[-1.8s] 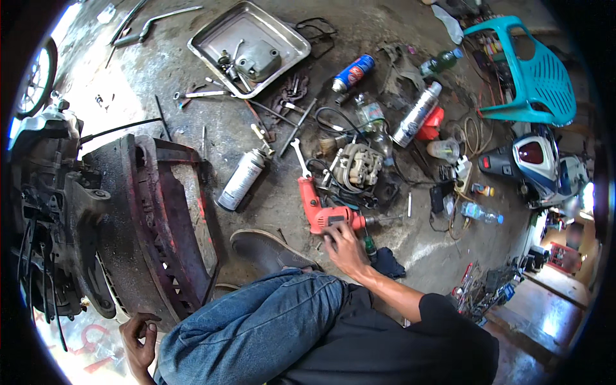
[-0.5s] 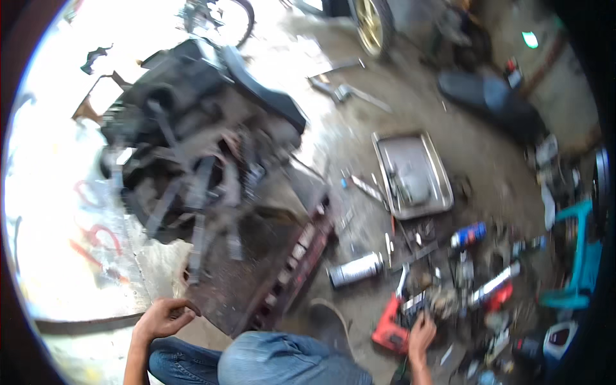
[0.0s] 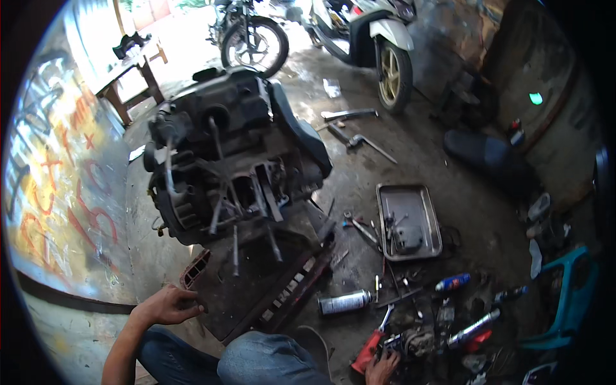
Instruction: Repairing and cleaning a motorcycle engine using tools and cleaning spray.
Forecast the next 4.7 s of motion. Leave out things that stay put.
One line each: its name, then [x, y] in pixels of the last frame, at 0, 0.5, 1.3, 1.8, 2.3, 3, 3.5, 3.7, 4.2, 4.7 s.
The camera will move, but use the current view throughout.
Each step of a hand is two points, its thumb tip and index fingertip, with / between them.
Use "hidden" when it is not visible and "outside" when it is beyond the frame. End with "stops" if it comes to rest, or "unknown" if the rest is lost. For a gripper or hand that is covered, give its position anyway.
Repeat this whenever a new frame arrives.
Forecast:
short silver socket: [386, 216] [386, 216] [386, 216] [386, 216] [386, 216] [386, 216] [386, 216] [386, 216] [385, 216] [276, 301]
left hand: [199, 315]/[196, 312] [177, 295]/[173, 299] [149, 277]/[148, 285] [147, 278]/[144, 285] [162, 270]/[163, 279] [153, 267]/[155, 276] [156, 268]/[158, 278] [151, 268]/[153, 279] [156, 274]/[158, 277] [237, 317]/[225, 273]
right hand: [377, 354]/[384, 347] [371, 354]/[379, 347] [368, 356]/[372, 351] [369, 358]/[372, 353] [367, 358]/[373, 353] [368, 354]/[374, 349] [382, 337]/[388, 330] [386, 262]/[392, 250] [390, 226]/[391, 222] [299, 308]/[313, 269]

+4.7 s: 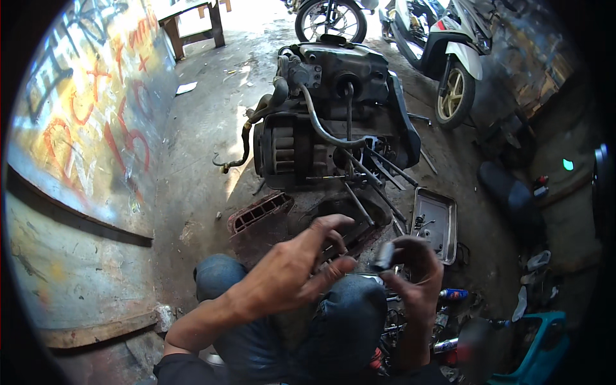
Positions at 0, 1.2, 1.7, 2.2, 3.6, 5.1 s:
short silver socket: [384, 255] [305, 181] [332, 177] [333, 172] hidden hidden
left hand: [351, 263]/[344, 224] [303, 191]/[300, 173] [326, 184]/[325, 166] [332, 179]/[330, 167] [317, 171]/[320, 150] [212, 154]/[218, 138]
right hand: [383, 267]/[400, 239] [366, 193]/[371, 178] [360, 195]/[366, 176] [358, 198]/[361, 179] [368, 269]/[364, 251] [326, 326]/[321, 337]

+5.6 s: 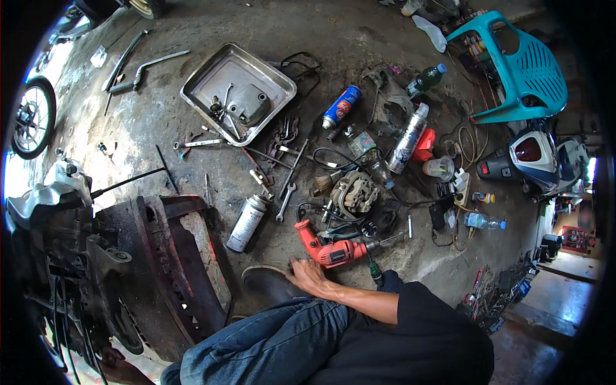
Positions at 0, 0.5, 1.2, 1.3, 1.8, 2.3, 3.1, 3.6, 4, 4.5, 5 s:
short silver socket: hidden hidden [163, 353] [213, 313] [187, 338] hidden hidden hidden hidden hidden hidden
long dark socket: [332, 135] [332, 128] [332, 116] [304, 126] [191, 324] [106, 342] [90, 314] [91, 316] [89, 315] [86, 310] [85, 310]
left hand: [99, 353]/[89, 350] [94, 337]/[84, 326] [168, 357]/[162, 349] [219, 320]/[209, 310] [193, 340]/[168, 321] [117, 358]/[108, 351] [94, 328]/[87, 322] [95, 328]/[91, 322] [92, 326]/[87, 320] [90, 322]/[85, 316] [89, 319]/[84, 312]
right hand: [287, 274]/[293, 262] [325, 153]/[320, 143] [332, 120]/[329, 110] [297, 128]/[294, 114] [190, 333]/[175, 316] [130, 302]/[114, 280] [106, 289]/[91, 266] [105, 291]/[82, 277] [105, 293]/[82, 276] [104, 299]/[79, 277] [107, 285]/[83, 266]

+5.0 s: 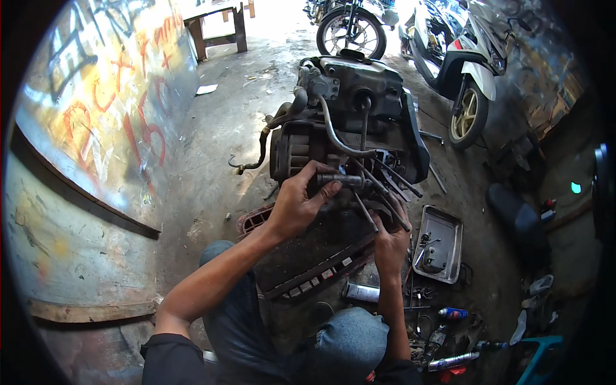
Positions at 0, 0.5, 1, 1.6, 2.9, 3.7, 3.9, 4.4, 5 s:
long dark socket: [339, 180] [311, 179] [328, 182] [333, 180] [350, 184] [344, 187] [335, 187] [294, 180] [316, 161]
left hand: [338, 186]/[330, 175] [304, 180]/[304, 172] [334, 187]/[324, 173] [341, 186]/[335, 174] [366, 188]/[340, 166] [361, 193]/[340, 171] [346, 189]/[339, 177] [313, 175]/[299, 186] [345, 174]/[336, 165]
right hand: [370, 213]/[380, 189] [373, 211]/[378, 188] [370, 213]/[377, 188] [366, 219]/[376, 189] [404, 230]/[408, 217] [386, 228]/[399, 205] [383, 228]/[392, 207] [372, 221]/[378, 191] [371, 214]/[373, 191]

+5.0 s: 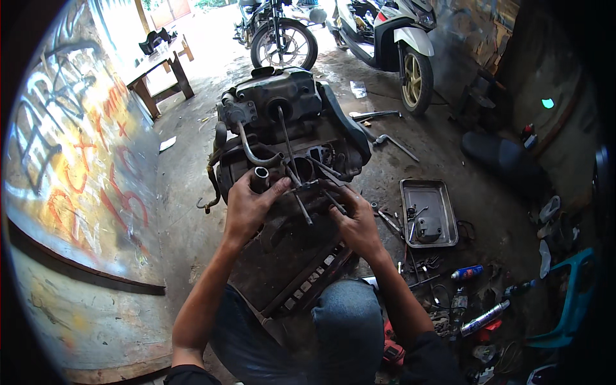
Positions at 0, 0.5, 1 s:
long dark socket: [260, 178] [251, 195] [258, 192]
left hand: [288, 181]/[281, 175] [271, 198]/[264, 195] [278, 196]/[268, 199]
right hand: [331, 208]/[326, 187] [316, 142]/[318, 133] [296, 137]/[303, 143]

